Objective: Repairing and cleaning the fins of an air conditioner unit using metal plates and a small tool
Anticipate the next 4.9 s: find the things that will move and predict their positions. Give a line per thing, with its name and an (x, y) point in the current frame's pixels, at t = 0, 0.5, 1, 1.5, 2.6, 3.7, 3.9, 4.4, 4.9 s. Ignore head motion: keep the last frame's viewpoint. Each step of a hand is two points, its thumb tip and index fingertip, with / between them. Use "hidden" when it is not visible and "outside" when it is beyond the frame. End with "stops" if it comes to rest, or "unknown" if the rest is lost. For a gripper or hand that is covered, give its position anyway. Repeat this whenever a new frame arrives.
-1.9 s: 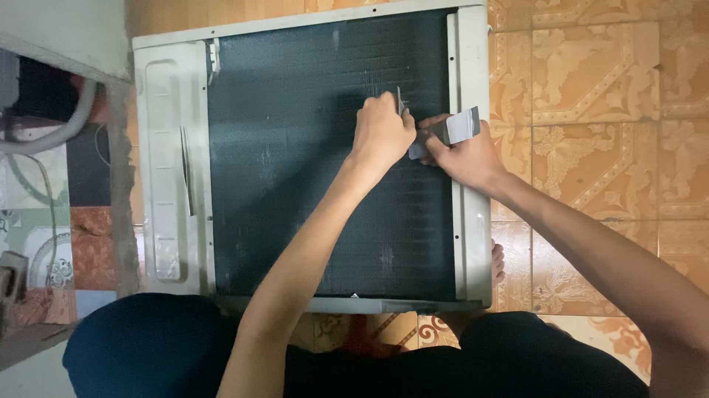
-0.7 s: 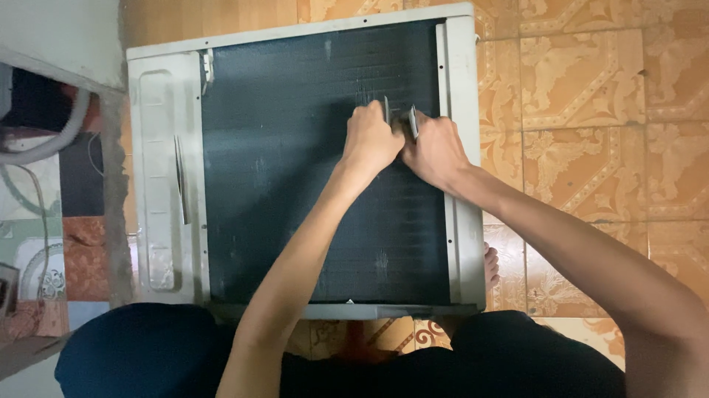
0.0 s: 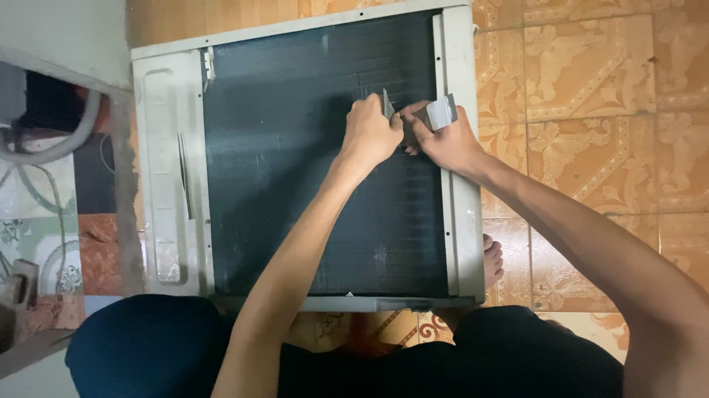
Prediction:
gray metal plate: (388, 105) (384, 109) (392, 115) (371, 123) (376, 99) (383, 98) (386, 101) (380, 108) (380, 109)
metal plate with white label: (433, 117) (440, 113) (441, 114) (449, 105) (441, 107) (430, 107) (434, 111) (451, 107) (445, 112)
left hand: (391, 116)/(383, 118) (392, 120)/(382, 124) (392, 126)/(386, 132) (385, 126)/(372, 132) (383, 101)/(377, 110) (390, 109)/(381, 112) (388, 109)/(381, 114) (384, 113)/(378, 124) (389, 114)/(382, 124)
right hand: (409, 119)/(400, 115) (423, 113)/(416, 111) (423, 113)/(415, 112) (431, 117)/(418, 99) (427, 120)/(417, 103) (416, 121)/(408, 104) (417, 122)/(407, 109) (436, 117)/(426, 102) (429, 123)/(420, 109)

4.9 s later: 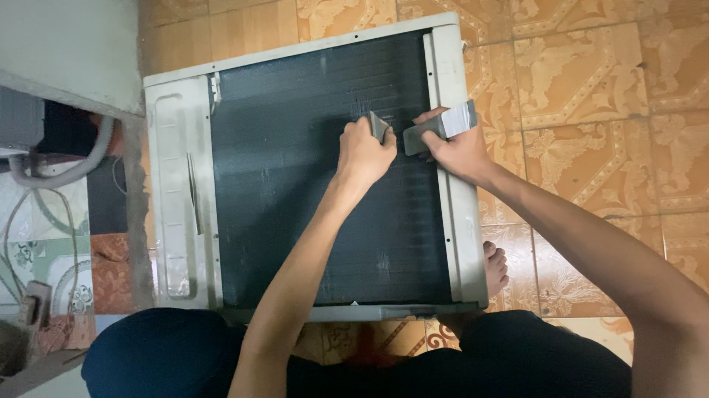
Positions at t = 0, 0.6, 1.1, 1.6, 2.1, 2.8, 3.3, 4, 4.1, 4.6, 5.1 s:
gray metal plate: (379, 126) (384, 128) (386, 127) (386, 126) (387, 127) (385, 127) (388, 132) (389, 132) (391, 132) (387, 134) (346, 152)
metal plate with white label: (441, 127) (436, 142) (432, 145) (411, 142) (427, 127) (444, 128) (440, 133) (431, 138) (434, 139) (449, 135) (458, 134)
left hand: (388, 131)/(381, 139) (390, 133)/(383, 141) (389, 132)/(386, 141) (393, 135)/(387, 140) (394, 136)/(386, 140) (393, 137)/(386, 144) (391, 140)/(386, 147) (396, 142)/(388, 142) (395, 141)/(386, 143) (391, 142)/(386, 150) (338, 155)/(347, 139)
right hand: (426, 138)/(418, 125) (426, 155)/(414, 141) (422, 154)/(414, 142) (398, 147)/(411, 156) (407, 130)/(407, 134) (426, 131)/(423, 125) (423, 138)/(418, 132) (414, 144)/(408, 140) (414, 146)/(407, 140) (432, 138)/(424, 129) (434, 143)/(432, 128)

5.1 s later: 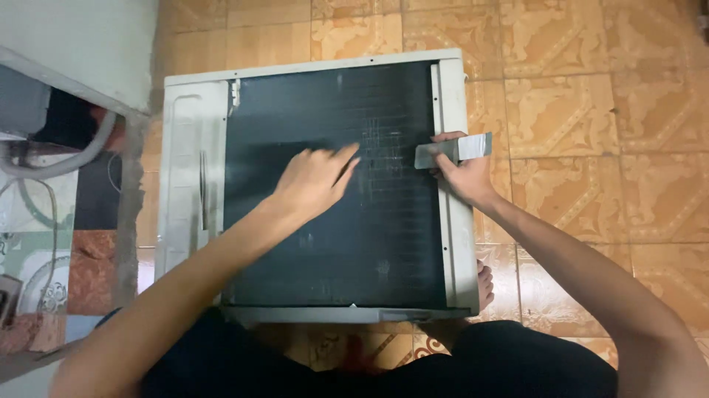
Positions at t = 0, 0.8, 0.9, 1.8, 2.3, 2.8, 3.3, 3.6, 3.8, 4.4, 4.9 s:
gray metal plate: (352, 163) (285, 188) (288, 186) (307, 181) (287, 173) (263, 159) (270, 162) (258, 152) (254, 146) (241, 134) (236, 146)
metal plate with white label: (453, 150) (451, 165) (435, 181) (414, 187) (452, 164) (472, 152) (481, 139) (510, 110) (517, 98) (502, 117) (458, 126)
left hand: (349, 161)/(356, 149) (279, 171)/(292, 150) (286, 167)/(298, 149) (312, 182)/(332, 163) (302, 172)/(306, 160) (277, 160)/(283, 151) (286, 172)/(286, 150) (276, 158)/(281, 155) (268, 153)/(279, 148) (248, 147)/(238, 132) (230, 141)/(217, 132)
right hand: (431, 158)/(430, 145) (443, 170)/(440, 152) (438, 178)/(420, 145) (413, 181)/(385, 166) (460, 149)/(456, 142) (475, 161)/(482, 135) (468, 154)/(504, 126) (495, 104)/(490, 109) (505, 91)/(493, 97) (503, 106)/(506, 129) (491, 134)/(480, 117)

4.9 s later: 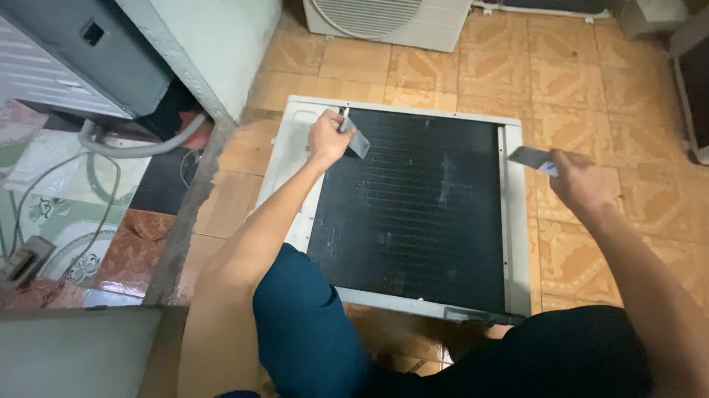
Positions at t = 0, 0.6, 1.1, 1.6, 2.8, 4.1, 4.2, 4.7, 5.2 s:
gray metal plate: (351, 137) (380, 156) (377, 163) (366, 163) (357, 156) (362, 139) (363, 132) (361, 131) (353, 141)
metal plate with white label: (536, 160) (540, 168) (473, 174) (385, 380) (364, 370) (514, 134) (522, 139) (503, 147) (525, 112)
left hand: (350, 132)/(342, 123) (374, 154)/(370, 140) (370, 157)/(373, 147) (357, 155)/(361, 146) (348, 150)/(353, 140) (354, 151)/(355, 140) (358, 147)/(356, 133) (351, 137)/(359, 116) (341, 142)/(349, 125)
right hand: (561, 169)/(556, 156) (540, 179)/(545, 163) (471, 172)/(491, 163) (401, 380)/(441, 354) (418, 358)/(410, 358) (538, 150)/(535, 141) (537, 149)/(545, 136) (532, 148)/(542, 135) (514, 137)/(541, 132)

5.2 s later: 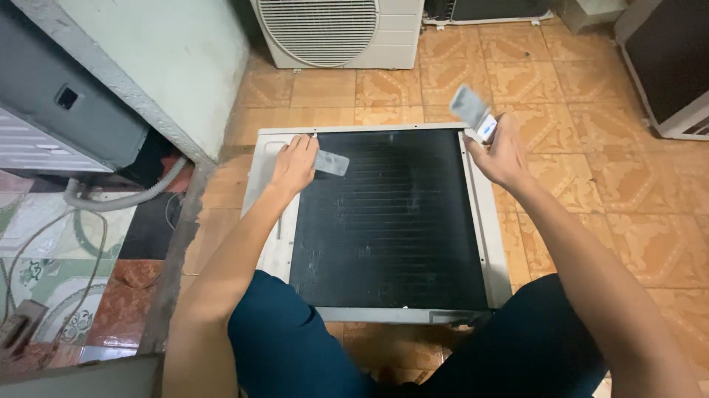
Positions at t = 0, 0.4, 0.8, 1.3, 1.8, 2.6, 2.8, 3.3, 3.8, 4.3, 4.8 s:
gray metal plate: (321, 160) (323, 162) (323, 168) (317, 167) (338, 167) (421, 172) (439, 172) stops
metal plate with white label: (474, 114) (513, 110) (499, 166) (497, 179) (492, 180) (501, 162) (510, 165) (498, 165) stops
left hand: (310, 164)/(314, 146) (314, 169)/(313, 154) (311, 174)/(316, 165) (316, 173)/(315, 165) (335, 166)/(328, 161) (432, 171)/(425, 168) (443, 174)/(439, 167) stops
right hand: (468, 138)/(492, 131) (494, 125)/(487, 150) (510, 161)/(511, 160) (501, 172)/(506, 165) (488, 183)/(500, 189) (492, 165)/(496, 171) (503, 169)/(503, 175) (492, 167)/(493, 174) (493, 163)/(490, 167) (493, 160)/(490, 163) (490, 166)/(489, 168)

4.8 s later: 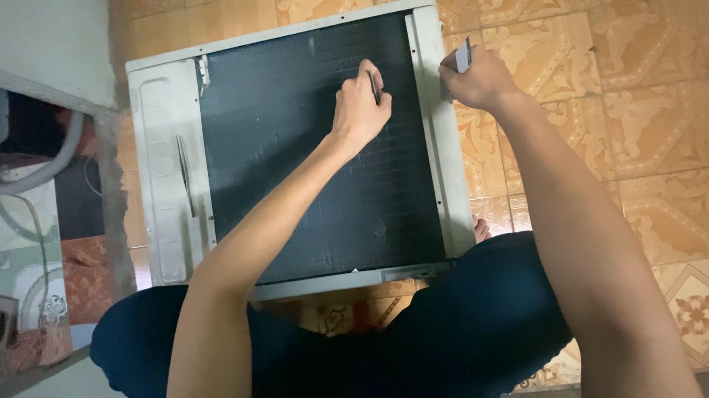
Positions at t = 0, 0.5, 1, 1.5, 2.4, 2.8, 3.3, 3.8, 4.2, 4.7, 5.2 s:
metal plate with white label: (458, 63) (454, 64) (417, 79) (415, 80) (392, 82) (403, 90) (419, 89) (426, 78) (421, 82) (403, 88) (426, 69)
left hand: (380, 95)/(376, 84) (382, 92)/(380, 88) (382, 84)/(379, 98) (381, 83)/(380, 100) (379, 91)/(377, 111) (375, 90)/(377, 107) (385, 87)/(383, 105) (392, 95)/(387, 110) stops
right hand: (445, 70)/(447, 70) (440, 65)/(437, 70) (404, 86)/(401, 85) (401, 86)/(398, 85) (387, 98)/(400, 97) (392, 105)/(408, 97) (396, 106)/(406, 90) (411, 94)/(407, 88) (407, 96)/(403, 90) (395, 101)/(405, 100) (409, 81)/(405, 82)

